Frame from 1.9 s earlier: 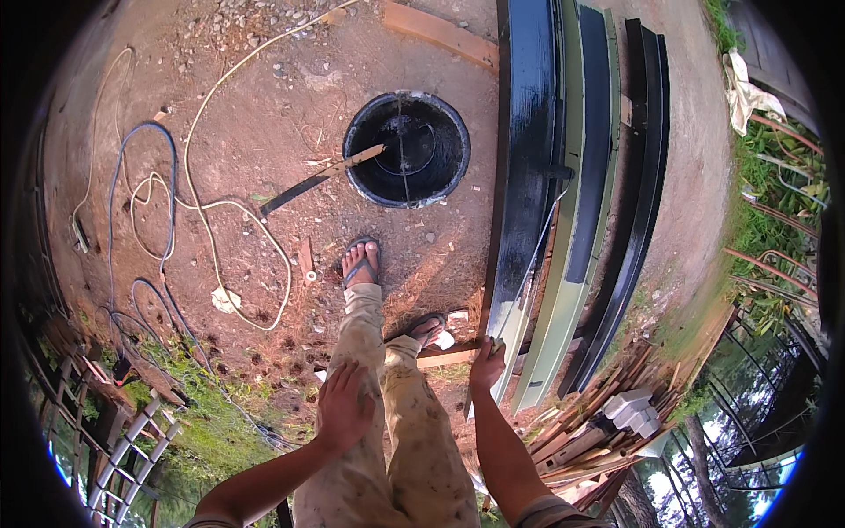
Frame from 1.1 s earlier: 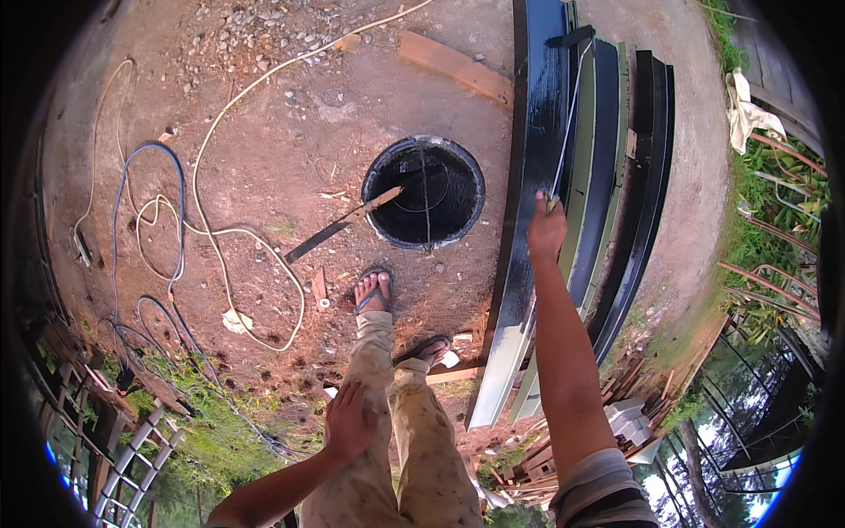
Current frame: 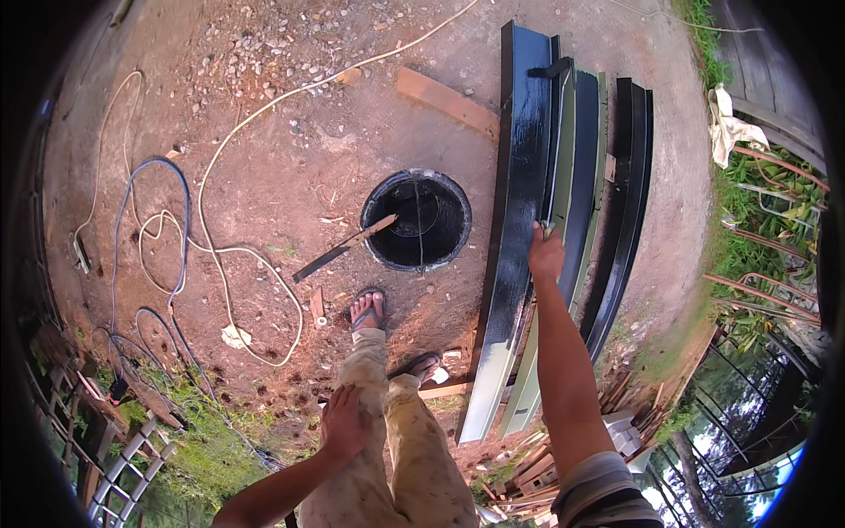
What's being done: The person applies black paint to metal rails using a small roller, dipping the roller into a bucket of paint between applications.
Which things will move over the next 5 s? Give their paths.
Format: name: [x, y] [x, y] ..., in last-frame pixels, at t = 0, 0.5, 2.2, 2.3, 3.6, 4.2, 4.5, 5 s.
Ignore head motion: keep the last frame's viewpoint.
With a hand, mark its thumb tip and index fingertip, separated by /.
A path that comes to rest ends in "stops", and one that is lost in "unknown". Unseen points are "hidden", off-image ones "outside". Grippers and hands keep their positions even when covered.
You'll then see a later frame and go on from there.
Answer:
long-handled paint roller: [557, 139] [560, 105] [501, 360] [502, 360] [507, 361] [482, 424] [438, 442] [412, 430]
black paint bucket: [416, 220] [416, 220] [419, 279] [418, 286] [402, 374] stops
left hand: [366, 414]/[360, 389] [364, 419]/[358, 394] [400, 269]/[390, 265] [399, 277]/[390, 274] [393, 382]/[396, 383] [379, 449]/[367, 436] [392, 473]/[392, 464] [409, 481]/[395, 465]
right hand: [534, 223]/[546, 232] [558, 205]/[574, 200] [488, 425]/[501, 409] [488, 426]/[501, 409] [497, 413]/[506, 400] [481, 480]/[487, 469] [467, 476]/[468, 462] [426, 465]/[427, 448]

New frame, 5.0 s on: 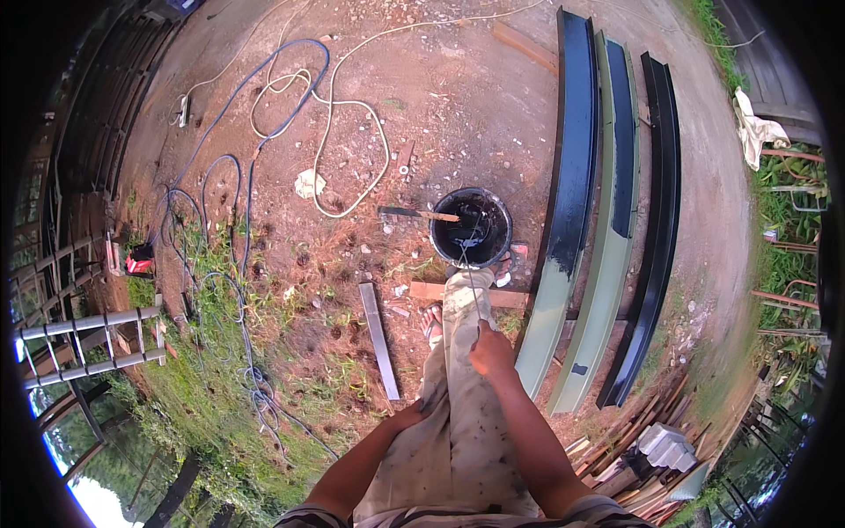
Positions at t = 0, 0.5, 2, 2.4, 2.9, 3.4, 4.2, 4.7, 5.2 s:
long-handled paint roller: [471, 280] [475, 273] [485, 312] [488, 319] [502, 320] [527, 382] [548, 317] [509, 439] [504, 452]
left hand: [436, 411]/[421, 397] [431, 406]/[425, 394] [431, 424]/[426, 395] [432, 425]/[425, 398] [434, 429]/[426, 404] [433, 428]/[425, 406] [427, 437]/[424, 414] [421, 458]/[415, 440] [415, 467]/[409, 448]
right hand: [476, 345]/[482, 323] [489, 344]/[494, 320] [491, 385]/[499, 372] [493, 389]/[501, 377] [503, 396]/[513, 381] [511, 449]/[519, 444] [529, 380]/[538, 375] [493, 488]/[501, 485] [487, 499]/[495, 496]

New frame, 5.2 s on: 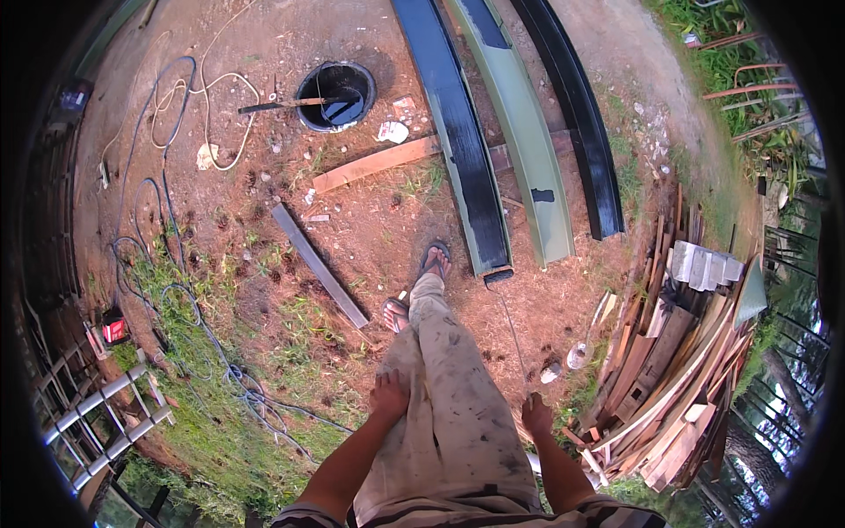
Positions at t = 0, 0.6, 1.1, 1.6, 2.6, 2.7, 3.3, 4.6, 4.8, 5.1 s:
long-handled paint roller: [514, 333] [509, 315] [513, 312] [511, 314] [500, 304] [500, 303] [509, 315] [458, 96] [461, 110] [483, 182]
left hand: [411, 390]/[395, 369] [410, 405]/[398, 386] [414, 405]/[401, 385] [413, 406]/[401, 385] [416, 397]/[402, 376] [417, 395]/[403, 374] [444, 370]/[435, 344] [425, 315]/[411, 294] [423, 313]/[407, 292] [419, 311]/[405, 292]
right hand: [523, 401]/[532, 394] [518, 381]/[527, 373] [528, 384]/[537, 375] [527, 384]/[536, 375] [514, 380]/[522, 366] [516, 385]/[522, 371] [523, 385]/[526, 365] [479, 159]/[481, 145] [486, 177]/[486, 162] [515, 258]/[515, 239]

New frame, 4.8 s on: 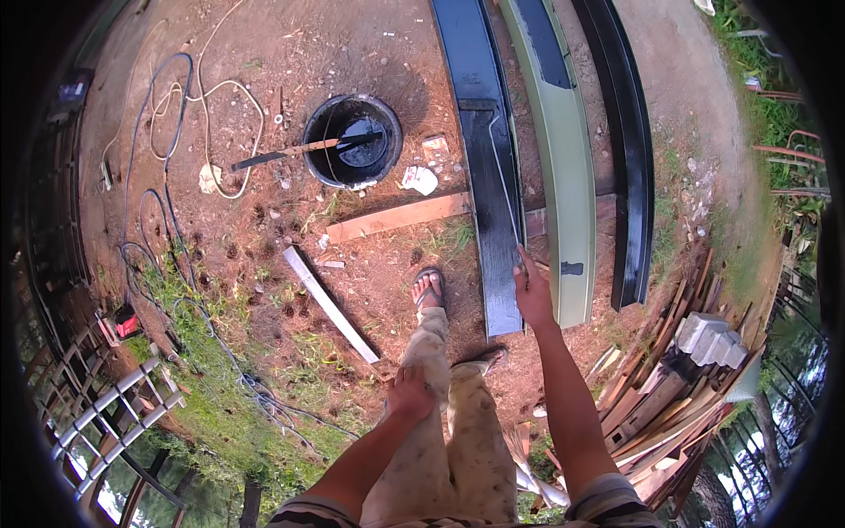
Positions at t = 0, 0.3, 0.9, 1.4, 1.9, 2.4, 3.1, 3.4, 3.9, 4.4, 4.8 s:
long-handled paint roller: [502, 178] [512, 266] [502, 204] [506, 137] [509, 181] [524, 164] [531, 366] [530, 393] [536, 374] [536, 380] [541, 277]
left hand: [430, 390]/[418, 363] [427, 389]/[415, 364] [424, 389]/[413, 363] [424, 388]/[413, 362] [426, 385]/[416, 361] [423, 387]/[411, 363] [426, 403]/[418, 380] [425, 412]/[416, 389] [421, 421]/[412, 399] [417, 418]/[408, 397] [415, 417]/[404, 395]
right hand: [516, 271]/[520, 249] [525, 358]/[530, 337] [515, 303]/[519, 281] [515, 224]/[521, 204] [520, 274]/[525, 252] [534, 260]/[540, 237] [533, 440]/[539, 422] [530, 455]/[536, 440] [537, 433]/[542, 417] [541, 446]/[545, 431] [546, 346]/[551, 326]

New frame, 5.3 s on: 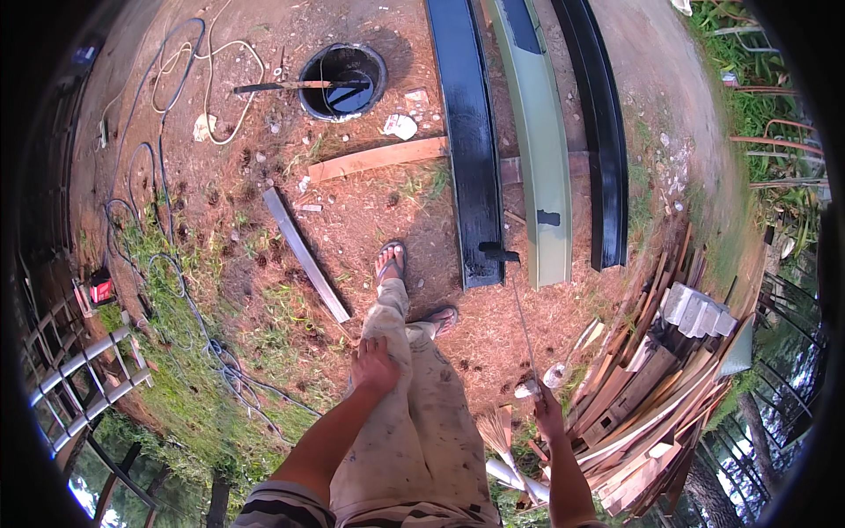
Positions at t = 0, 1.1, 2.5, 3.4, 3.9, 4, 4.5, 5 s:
long-handled paint roller: [522, 317] [520, 262] [478, 252] [470, 124] [462, 180] [456, 134] [466, 212] [464, 245]
left hand: [392, 363]/[381, 336] [384, 362]/[375, 338] [395, 371]/[388, 345] [387, 349]/[379, 323] [388, 352]/[376, 327] [388, 352]/[375, 328] [389, 357]/[377, 331] [374, 364]/[368, 340]
right hand: [536, 396]/[539, 379] [531, 341]/[534, 324] [486, 338]/[491, 317] [482, 206]/[487, 187] [479, 273]/[483, 253] [472, 220]/[477, 200] [482, 307]/[486, 286] [464, 339]/[472, 317]

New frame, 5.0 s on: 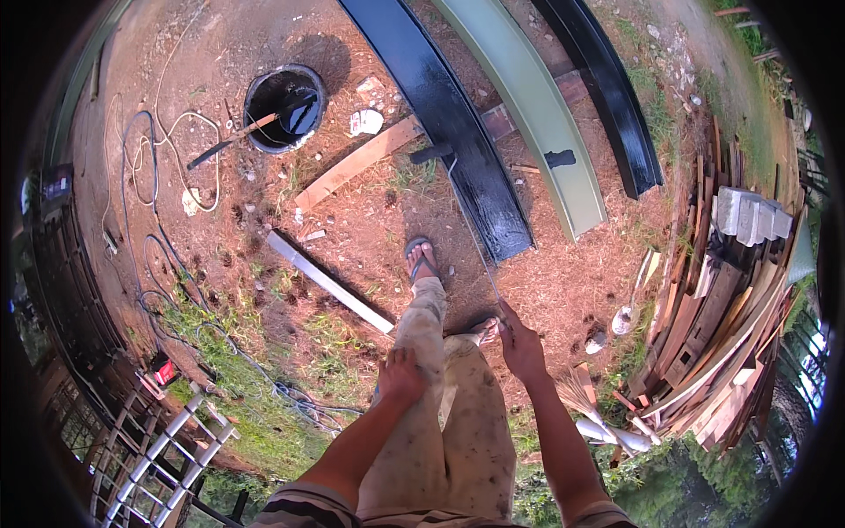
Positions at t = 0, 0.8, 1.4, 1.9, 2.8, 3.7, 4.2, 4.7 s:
long-handled paint roller: [470, 224] [516, 295] [530, 323] [538, 320] [516, 306] [512, 330] [481, 247] [498, 285]
left hand: [420, 372]/[409, 349] [430, 387]/[420, 366] [432, 385]/[422, 362] [429, 379]/[417, 355] [444, 388]/[435, 366] stops
right hand: [501, 327]/[504, 300] [534, 375]/[537, 354] [547, 408]/[551, 388] [555, 411]/[562, 390] [547, 391]/[548, 374] [552, 399]/[552, 385] [514, 327]/[516, 305] [543, 364]/[543, 347]

